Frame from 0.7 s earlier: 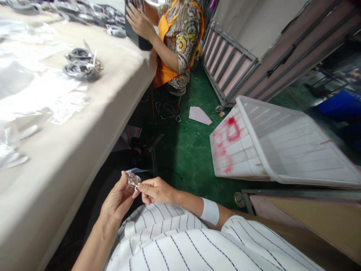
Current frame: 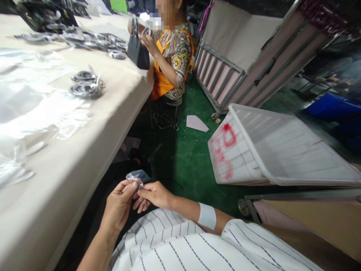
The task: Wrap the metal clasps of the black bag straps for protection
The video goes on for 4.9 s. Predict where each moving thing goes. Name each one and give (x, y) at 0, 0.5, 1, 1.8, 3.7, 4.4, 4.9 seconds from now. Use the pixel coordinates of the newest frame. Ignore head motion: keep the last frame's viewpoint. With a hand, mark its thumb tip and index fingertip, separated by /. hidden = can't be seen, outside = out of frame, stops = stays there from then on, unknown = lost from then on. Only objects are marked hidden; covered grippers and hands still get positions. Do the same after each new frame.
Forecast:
black strap with metal clasp: (140, 187) (134, 182) (127, 169) (142, 175) (142, 181) (139, 176) (140, 177)
small clear plastic sleeve: (136, 178) (132, 165) (120, 156) (123, 164) (128, 168) (131, 165) (132, 164)
left hand: (138, 182)/(135, 181) (132, 173)/(128, 170) (119, 160)/(116, 159) (125, 181)/(131, 175) (130, 177)/(136, 175) (132, 173)/(132, 168) (136, 179)/(138, 173)
right hand: (136, 190)/(135, 199) (134, 194)/(128, 190) (132, 177)/(128, 180) (133, 165)/(132, 174) (136, 170)/(130, 168) (137, 176)/(135, 170) (140, 179)/(138, 183)

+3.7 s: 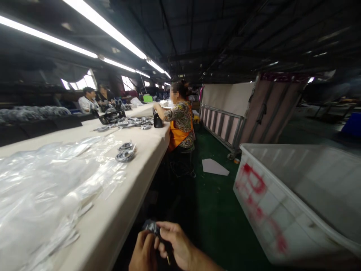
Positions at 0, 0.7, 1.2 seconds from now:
left hand: (153, 240)/(158, 237) (154, 234)/(154, 227) (158, 242)/(159, 234)
right hand: (160, 227)/(153, 228) (159, 237)/(156, 230) (162, 243)/(159, 249)

